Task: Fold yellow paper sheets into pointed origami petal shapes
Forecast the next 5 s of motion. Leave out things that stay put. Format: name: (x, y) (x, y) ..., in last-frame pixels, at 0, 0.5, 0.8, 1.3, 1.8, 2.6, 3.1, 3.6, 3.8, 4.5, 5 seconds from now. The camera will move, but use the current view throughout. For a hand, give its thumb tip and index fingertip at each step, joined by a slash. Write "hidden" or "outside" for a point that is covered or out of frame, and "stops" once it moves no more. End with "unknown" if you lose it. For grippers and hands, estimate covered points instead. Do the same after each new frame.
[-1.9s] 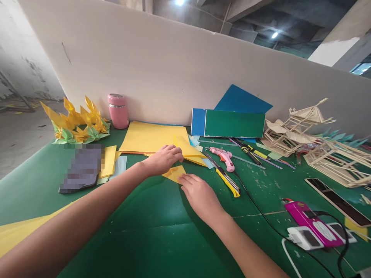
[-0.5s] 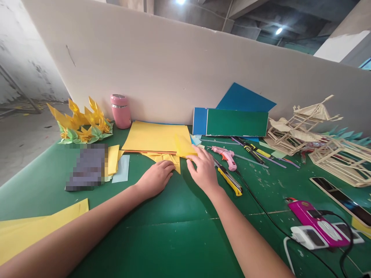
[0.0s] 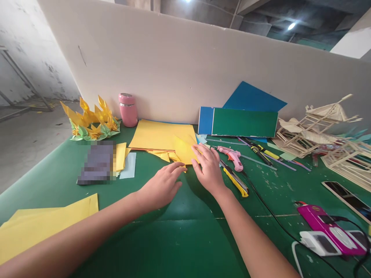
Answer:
creased yellow square paper sheet: (185, 151) (182, 185) (172, 190) (171, 193) (175, 198) (176, 196) (176, 197) (182, 188) (179, 188) (178, 186) (180, 194)
left hand: (180, 182)/(187, 171) (171, 178)/(157, 158) (169, 184)/(162, 174) (168, 188)/(165, 169) (167, 192)/(164, 171) (167, 192)/(165, 173) (170, 198)/(172, 186) (167, 229)/(175, 190) (174, 201)/(177, 201) (172, 192)/(167, 206) (174, 192)/(167, 181)
right hand: (193, 158)/(188, 148) (200, 195)/(191, 174) (200, 186)/(191, 168) (193, 196)/(180, 177) (187, 210)/(177, 200) (186, 207)/(179, 193) (186, 207)/(181, 203) (194, 194)/(189, 188) (192, 194)/(187, 192) (190, 196)/(184, 194) (196, 188)/(195, 174)

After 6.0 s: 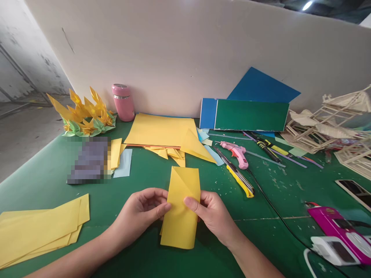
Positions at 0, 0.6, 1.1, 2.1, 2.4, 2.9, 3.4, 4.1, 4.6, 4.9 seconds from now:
creased yellow square paper sheet: (181, 207) (186, 219) (184, 220) (170, 198) (170, 197) (179, 190) (180, 192) (180, 195) (182, 200) (185, 209)
left hand: (176, 204)/(171, 201) (174, 215)/(177, 213) (173, 215)/(181, 206) (164, 193)/(165, 185) (164, 192)/(165, 183) (168, 194)/(170, 178) (170, 195)/(170, 176) (170, 200)/(173, 178) (171, 207)/(176, 183) (172, 214)/(183, 199)
right hand: (184, 197)/(176, 196) (188, 190)/(181, 190) (189, 190)/(182, 188) (176, 211)/(161, 204) (178, 211)/(163, 202) (182, 197)/(194, 187) (183, 197)/(194, 187) (183, 195)/(197, 188) (188, 189)/(195, 184) (189, 188)/(185, 184)

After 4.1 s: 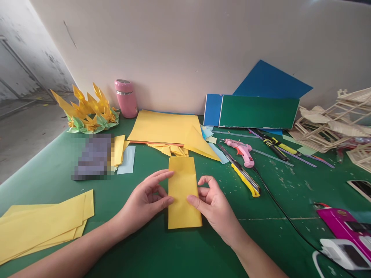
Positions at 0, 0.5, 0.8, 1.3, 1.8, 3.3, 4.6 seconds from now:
creased yellow square paper sheet: (184, 192) (186, 198) (189, 207) (188, 207) (189, 212) (175, 195) (175, 196)
left hand: (173, 197)/(176, 175) (174, 204)/(179, 180) (176, 211)/(187, 196) (176, 211)/(186, 195) (176, 214)/(188, 192) (168, 195)/(172, 196) (169, 199)/(172, 203)
right hand: (187, 192)/(200, 186) (192, 187)/(199, 181) (193, 185)/(188, 182) (194, 185)/(188, 182) (195, 184)/(187, 183) (177, 209)/(167, 188) (176, 210)/(169, 189)

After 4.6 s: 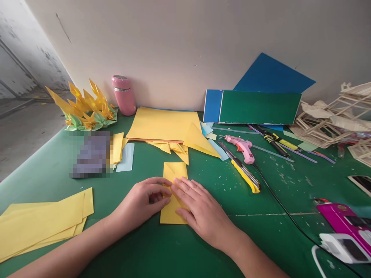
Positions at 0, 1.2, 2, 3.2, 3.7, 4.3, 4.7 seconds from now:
creased yellow square paper sheet: (174, 193) (176, 198) (177, 197) (175, 198) (177, 200) (175, 202) (174, 202)
left hand: (168, 197)/(171, 200) (169, 211)/(166, 226) (168, 212)/(166, 223) (169, 193)/(184, 190) (168, 193)/(178, 190) (162, 196)/(171, 182) (162, 193)/(167, 183)
right hand: (176, 207)/(169, 186) (181, 200)/(167, 185) (187, 186)/(178, 174) (190, 227)/(194, 244) (187, 192)/(178, 176) (191, 199)/(179, 174) (193, 192)/(187, 170)

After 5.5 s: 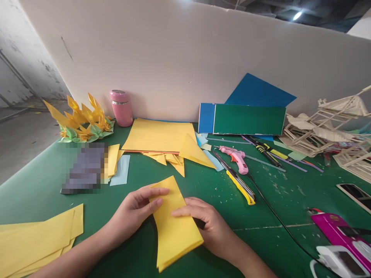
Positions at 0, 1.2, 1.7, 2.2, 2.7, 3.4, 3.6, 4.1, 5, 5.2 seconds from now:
creased yellow square paper sheet: (173, 221) (174, 220) (176, 220) (176, 221) (177, 220) (176, 220) (177, 222) (180, 229) (174, 215) (159, 189)
left hand: (165, 199)/(169, 193) (171, 205)/(166, 203) (174, 205)/(169, 200) (174, 203)/(168, 203) (173, 204)/(168, 201) (172, 202)/(164, 208) (176, 206)/(164, 211) (173, 216)/(182, 222) (164, 212)/(177, 196) (154, 188)/(158, 172)
right hand: (178, 223)/(168, 219) (184, 207)/(185, 202) (184, 205)/(192, 215) (183, 204)/(190, 215) (187, 201)/(193, 213) (188, 201)/(188, 211) (188, 200)/(191, 213) (185, 204)/(188, 217) (187, 202)/(195, 220) (191, 198)/(189, 211)

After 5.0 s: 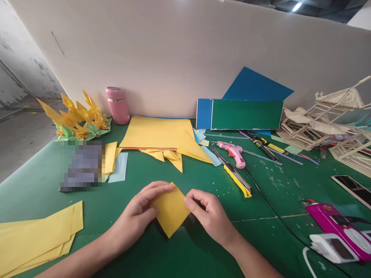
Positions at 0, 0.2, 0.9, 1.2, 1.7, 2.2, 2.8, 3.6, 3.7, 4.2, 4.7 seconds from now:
creased yellow square paper sheet: (171, 209) (156, 185) (165, 198) (165, 200) (178, 194) (178, 198) (186, 216) (185, 215) (185, 216) (175, 214) (179, 221)
left hand: (162, 206)/(174, 190) (151, 184)/(155, 169) (165, 206)/(166, 177) (166, 216)/(165, 173) (166, 206)/(168, 193) (165, 203)/(169, 192) (173, 223)/(179, 198) (156, 209)/(177, 211) (154, 206)/(171, 209) (158, 208)/(167, 206) (171, 236)/(190, 217)
right hand: (183, 196)/(192, 213) (188, 192)/(186, 205) (183, 200)/(175, 188) (185, 196)/(178, 191) (191, 186)/(192, 198) (190, 189)/(196, 203) (195, 192)/(195, 203) (195, 192)/(204, 201) (197, 189)/(206, 197) (199, 195)/(206, 198) (196, 189)/(194, 182)

